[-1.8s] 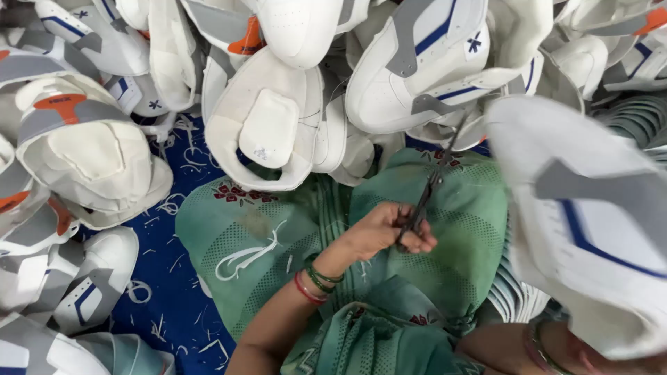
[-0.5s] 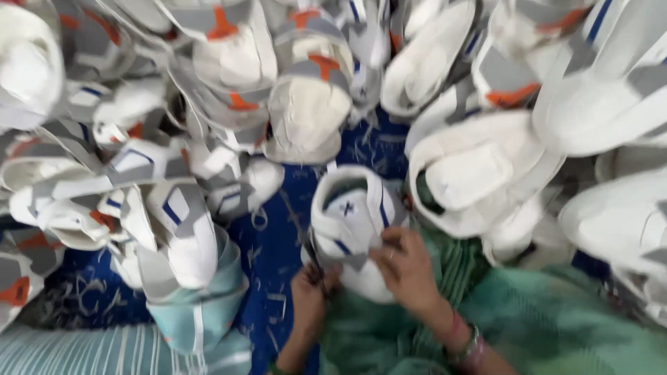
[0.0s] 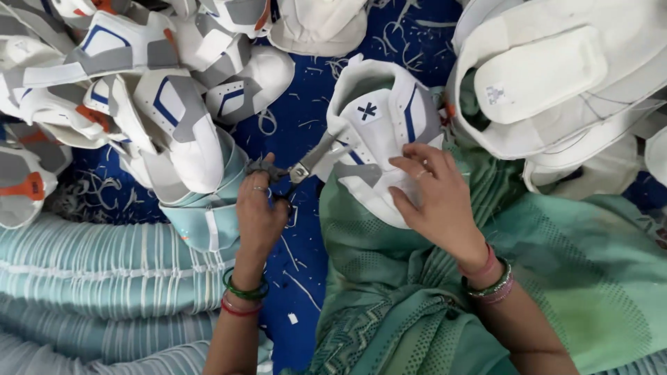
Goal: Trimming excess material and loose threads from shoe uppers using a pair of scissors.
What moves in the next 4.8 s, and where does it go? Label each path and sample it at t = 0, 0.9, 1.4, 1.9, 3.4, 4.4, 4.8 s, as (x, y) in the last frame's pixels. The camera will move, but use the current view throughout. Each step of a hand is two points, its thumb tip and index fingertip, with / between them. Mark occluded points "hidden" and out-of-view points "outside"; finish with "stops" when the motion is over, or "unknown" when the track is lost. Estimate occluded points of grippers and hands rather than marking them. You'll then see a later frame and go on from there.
metal scissors: (299, 172) (329, 191) (336, 185) (315, 171) (287, 152) (327, 188) (333, 202)
white shoe upper with grey, blue and orange trim: (380, 141) (384, 146) (386, 144) (345, 109) (421, 178) (427, 176) (428, 177)
left hand: (276, 198)/(275, 170) (284, 202)/(292, 185) (289, 193)/(299, 180) (298, 201)/(300, 174) (329, 190)/(311, 170) (279, 195)/(285, 185) (287, 199)/(295, 185)
right hand: (393, 187)/(394, 160) (398, 178)/(403, 174) (436, 163)/(436, 173) (625, 173)/(631, 155) (418, 187)/(408, 171) (437, 192)/(432, 194) (422, 212)/(416, 204)

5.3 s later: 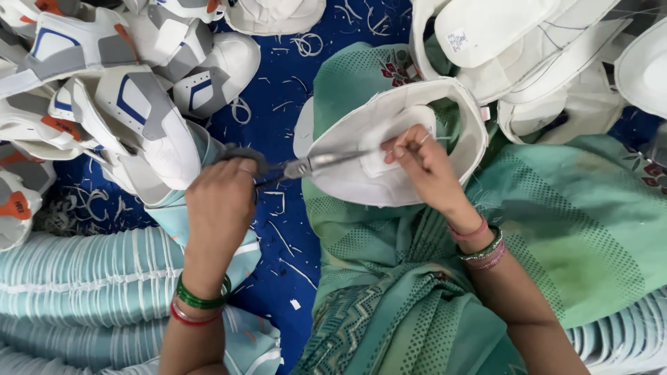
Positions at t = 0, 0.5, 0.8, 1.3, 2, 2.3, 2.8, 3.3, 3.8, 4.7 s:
metal scissors: (298, 168) (314, 55) (397, 9) (478, 150) (423, 150) (419, 146) (490, 164) (398, 69) (433, 142) (396, 139)
white shoe upper with grey, blue and orange trim: (398, 143) (439, 87) (581, 40) outside (611, 30) (600, 23) outside (573, 59) outside (640, 80)
left hand: (251, 181)/(256, 168) (374, 110)/(348, 100) (454, 100)/(432, 69) (425, 165)/(442, 118) (396, 157)/(409, 133) (381, 152)/(393, 128) (439, 171)/(455, 145) (437, 126)/(427, 106) (397, 181)/(392, 127) (409, 197)/(412, 167)
right hand: (395, 153)/(396, 154) (468, 238)/(455, 216) outside/(644, 61) outside outside outside outside (636, 159)/(632, 106) outside (580, 149)/(590, 133)

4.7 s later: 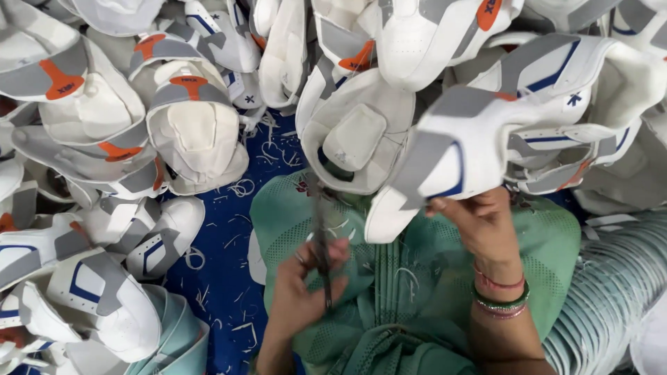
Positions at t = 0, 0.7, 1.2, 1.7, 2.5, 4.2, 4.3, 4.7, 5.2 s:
metal scissors: (320, 242) (315, 241) (308, 253) (370, 257) (297, 183) (316, 228) (343, 229) (398, 175) (394, 160)
white shoe upper with grey, blue and orange trim: (448, 156) (380, 208) (421, 159) (449, 166) (353, 222) hidden hidden hidden hidden
white shoe upper with grey, blue and orange trim: (356, 130) (356, 130) (356, 130) (356, 130) (356, 130) (519, 68) (551, 66) (568, 92) (526, 181)
left hand: (346, 283)/(339, 258) (360, 272)/(352, 250) (341, 278)/(331, 255) (354, 304)/(351, 270) (313, 211)/(312, 204) (348, 248)/(343, 233) (367, 259)/(366, 239) (393, 231)/(401, 208) (380, 193)/(393, 184)
right hand: (439, 206)/(437, 195) (461, 215)/(429, 191) (506, 223)/(474, 181) (442, 239)/(438, 199) unknown

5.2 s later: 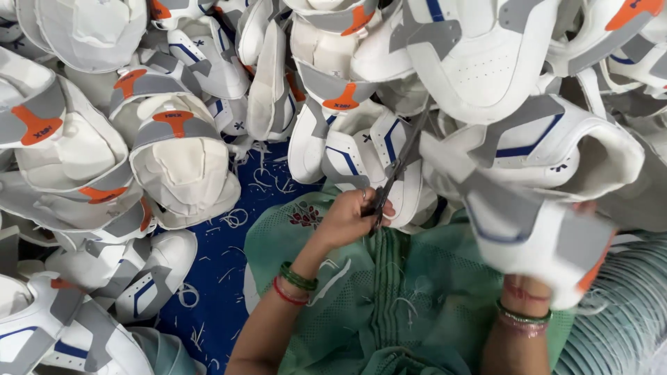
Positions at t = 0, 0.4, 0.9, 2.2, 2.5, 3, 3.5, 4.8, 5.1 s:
metal scissors: (388, 185) (341, 211) (361, 189) (221, 258) (209, 296) (246, 295) (264, 301) (251, 309) (209, 308)
white shoe upper with grey, blue and orange trim: (521, 224) (420, 225) (415, 268) (308, 218) (270, 256) (277, 252) (279, 251) (270, 252) (276, 252)
left hand: (375, 219)/(387, 210) (331, 248)/(332, 236) (343, 218)/(339, 205) (293, 283)/(283, 263) (242, 289)/(239, 286) (221, 332)/(205, 303) (222, 331)/(224, 312) (209, 349)/(210, 327) (226, 341)/(220, 327)
right hand: (558, 222)/(538, 211) (459, 247)/(481, 261) (425, 287)/(457, 307) (377, 170)/(350, 167) (322, 252)/(321, 224) (343, 270)/(337, 258) (337, 270)/(330, 271) (314, 256)/(311, 254) (339, 219)/(338, 198)

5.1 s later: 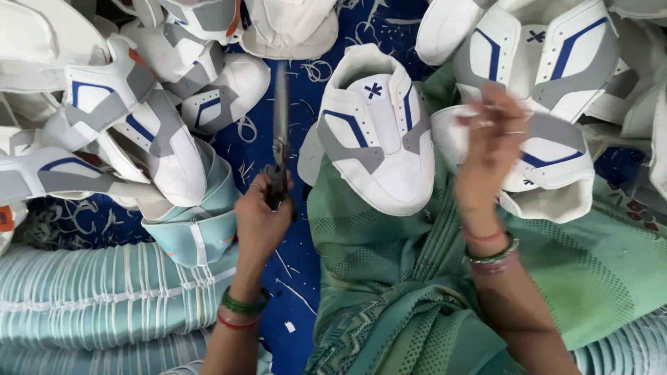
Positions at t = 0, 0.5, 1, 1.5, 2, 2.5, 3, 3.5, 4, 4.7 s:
metal scissors: (279, 156) (307, 147) (311, 128) (268, 164) (297, 178) (308, 181) (290, 174) (285, 75) (376, 134) (465, 175)
white shoe upper with grey, blue and orange trim: (377, 130) (445, 84) (387, 124) (378, 116) (379, 114) (383, 112) (382, 111) (416, 88) (516, 119) (450, 146)
left hand: (286, 194)/(284, 179) (344, 178)/(330, 162) (344, 159)/(321, 160) (292, 192)/(275, 171) (252, 194)/(252, 179) (262, 200)/(265, 184) (266, 199)/(265, 185) (353, 115)/(334, 111) (416, 171)/(394, 161) (443, 171)/(466, 140)
right hand: (476, 124)/(485, 98) (457, 138)/(462, 128) (501, 117)/(506, 106) (357, 150)/(353, 145) (372, 131)/(368, 135) (387, 169)/(387, 156) (380, 159)/(381, 155) (464, 215)/(451, 192) (626, 157)/(534, 121) (562, 171)/(473, 150)

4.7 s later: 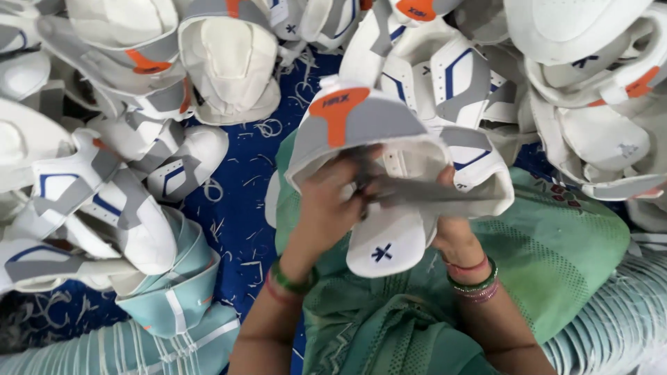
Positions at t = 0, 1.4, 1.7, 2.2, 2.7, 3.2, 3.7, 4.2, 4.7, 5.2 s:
metal scissors: (380, 187) (353, 216) (282, 149) (324, 139) (351, 163) outside (368, 130) (236, 174) (276, 205) outside
white shoe upper with grey, blue and orange trim: (370, 167) (441, 114) (386, 169) (402, 160) (448, 158) hidden hidden hidden hidden hidden
white shoe upper with grey, blue and orange trim: (474, 167) (474, 167) (474, 167) (474, 167) (456, 159) (449, 156) (442, 168) (277, 157) (246, 160) (250, 140)
left hand: (364, 188)/(372, 159) (358, 251)/(356, 240) (329, 202)/(330, 175) (367, 192)/(357, 164) (380, 182)/(377, 163) (222, 13)/outside (409, 178)/(368, 130) (296, 190)/(283, 189) (294, 221)/(285, 219) outside
right hand: (454, 168)/(391, 167) (468, 134)/(467, 116) (435, 200)/(423, 167) (431, 208)/(435, 184) (487, 172)/(495, 147) (499, 162)/(521, 141) (500, 181)/(508, 152) (388, 166)/(388, 139) (321, 204)/(316, 190) (339, 202)/(331, 191)

